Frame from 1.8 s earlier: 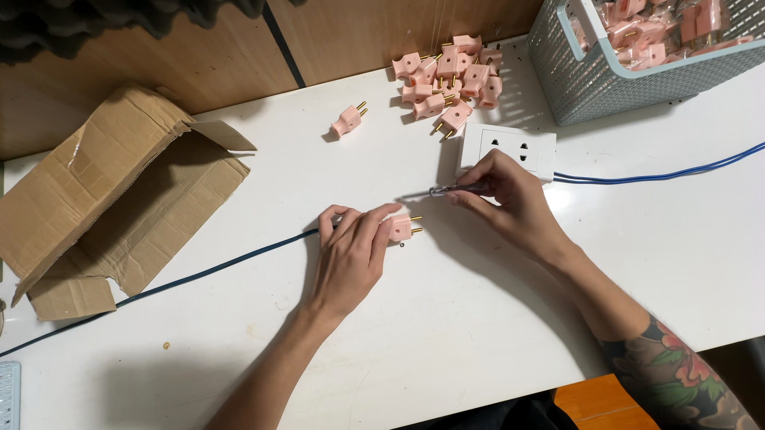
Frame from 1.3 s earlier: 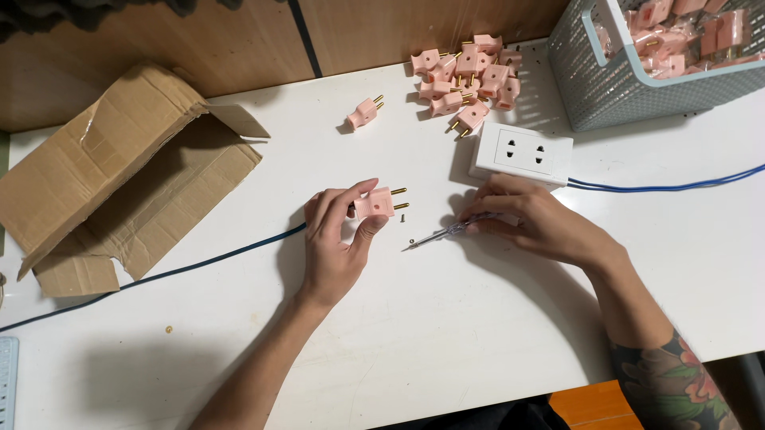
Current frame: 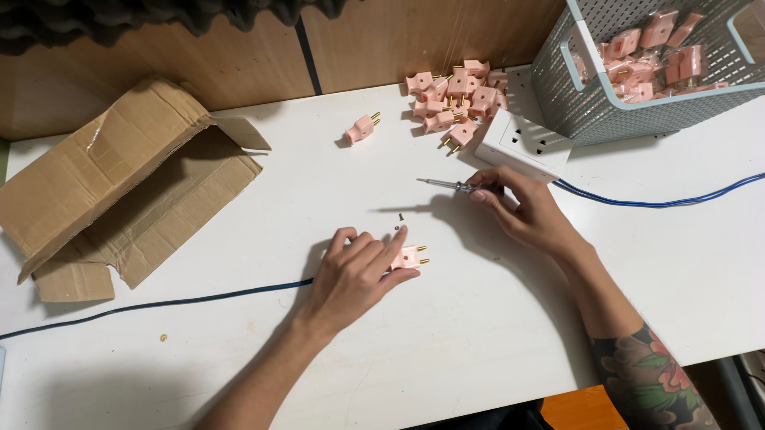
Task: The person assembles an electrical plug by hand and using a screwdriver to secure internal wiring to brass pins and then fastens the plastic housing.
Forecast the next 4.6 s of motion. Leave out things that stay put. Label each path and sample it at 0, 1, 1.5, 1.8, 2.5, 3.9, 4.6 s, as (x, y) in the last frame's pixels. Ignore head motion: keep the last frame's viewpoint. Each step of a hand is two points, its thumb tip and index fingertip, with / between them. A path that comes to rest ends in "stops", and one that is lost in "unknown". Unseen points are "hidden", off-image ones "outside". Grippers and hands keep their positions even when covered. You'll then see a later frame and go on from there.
clear-handled tester screwdriver: (461, 186) (453, 188) (454, 186) (456, 187) (457, 188) (455, 233) (444, 209)
pink plug cover: hidden hidden hidden hidden hidden (419, 229) (418, 210)
dark blue power cord: (179, 300) (188, 300) (188, 300) (188, 300) (188, 300) (186, 300) (195, 296)
left hand: (415, 270)/(406, 234) (398, 237)/(404, 202) (403, 248)/(417, 214) (388, 262)/(403, 229) (351, 241)/(368, 210) (405, 271)/(399, 238) (409, 270)/(406, 245)
right hand: (476, 195)/(472, 183) (467, 196)/(465, 185) (469, 193)/(467, 184) (471, 193)/(468, 184) (471, 193)/(468, 180) (427, 248)/(427, 233) (433, 219)/(433, 207)

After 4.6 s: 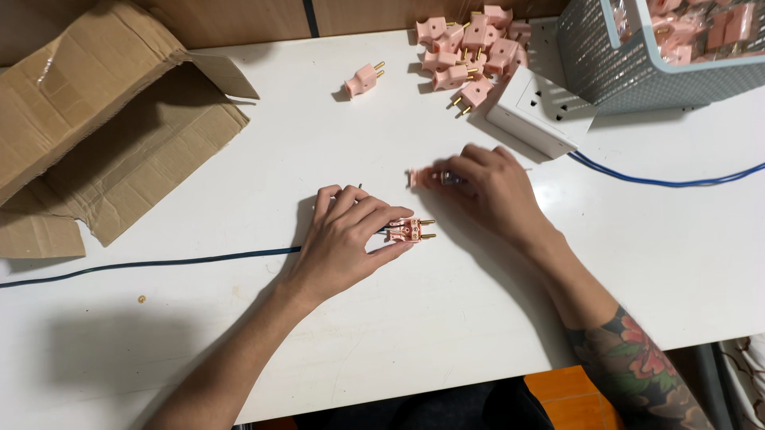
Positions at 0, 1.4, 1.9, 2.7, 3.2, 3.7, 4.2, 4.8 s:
clear-handled tester screwdriver: (451, 178) (439, 221) (433, 220) (441, 222) (464, 204) (449, 211) (444, 219) (450, 216)
right hand: (438, 188)/(439, 175) (444, 226)/(443, 204) (434, 236)/(432, 207) (446, 231)/(437, 210) (478, 211)/(487, 176) (451, 216)/(452, 191) (451, 218)/(446, 201) (460, 219)/(455, 189)

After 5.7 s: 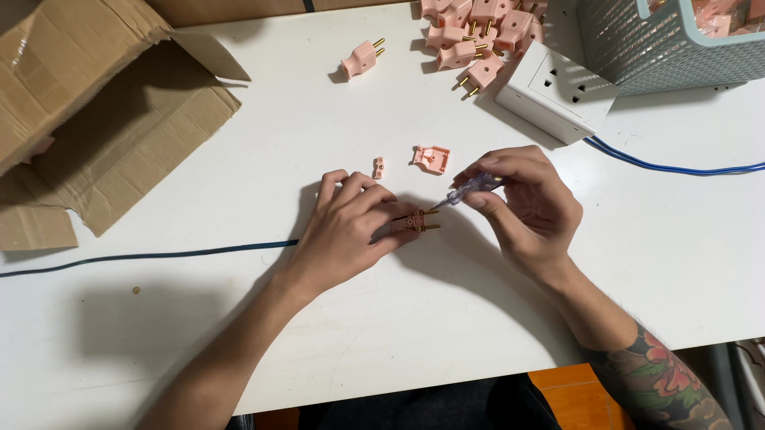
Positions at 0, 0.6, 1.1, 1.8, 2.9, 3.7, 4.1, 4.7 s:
clear-handled tester screwdriver: (466, 191) (449, 200) (448, 201) (442, 204) (440, 201) (433, 208) stops
right hand: (469, 193)/(484, 163) (454, 208)/(469, 182) (456, 208)/(476, 186) (453, 211)/(467, 187) (466, 204)/(466, 166) (453, 212)/(453, 178) (453, 221)/(450, 179) (459, 216)/(452, 180)

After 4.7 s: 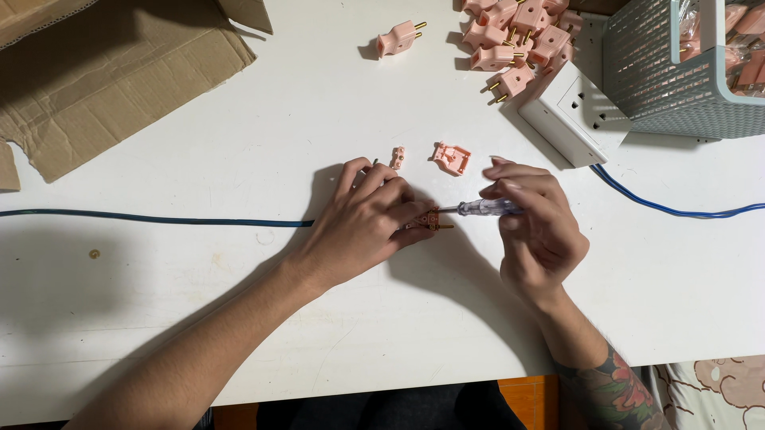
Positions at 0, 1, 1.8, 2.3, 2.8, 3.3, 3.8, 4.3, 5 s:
clear-handled tester screwdriver: (476, 208) (478, 206) (478, 218) (474, 223) stops
right hand: (502, 223)/(500, 185) (505, 216)/(508, 178) (486, 225)/(505, 200) (481, 231)/(498, 209) (480, 234)/(497, 215) (477, 234)/(491, 218) (472, 232)/(485, 214) (476, 240)/(486, 211) (485, 238)/(488, 206)

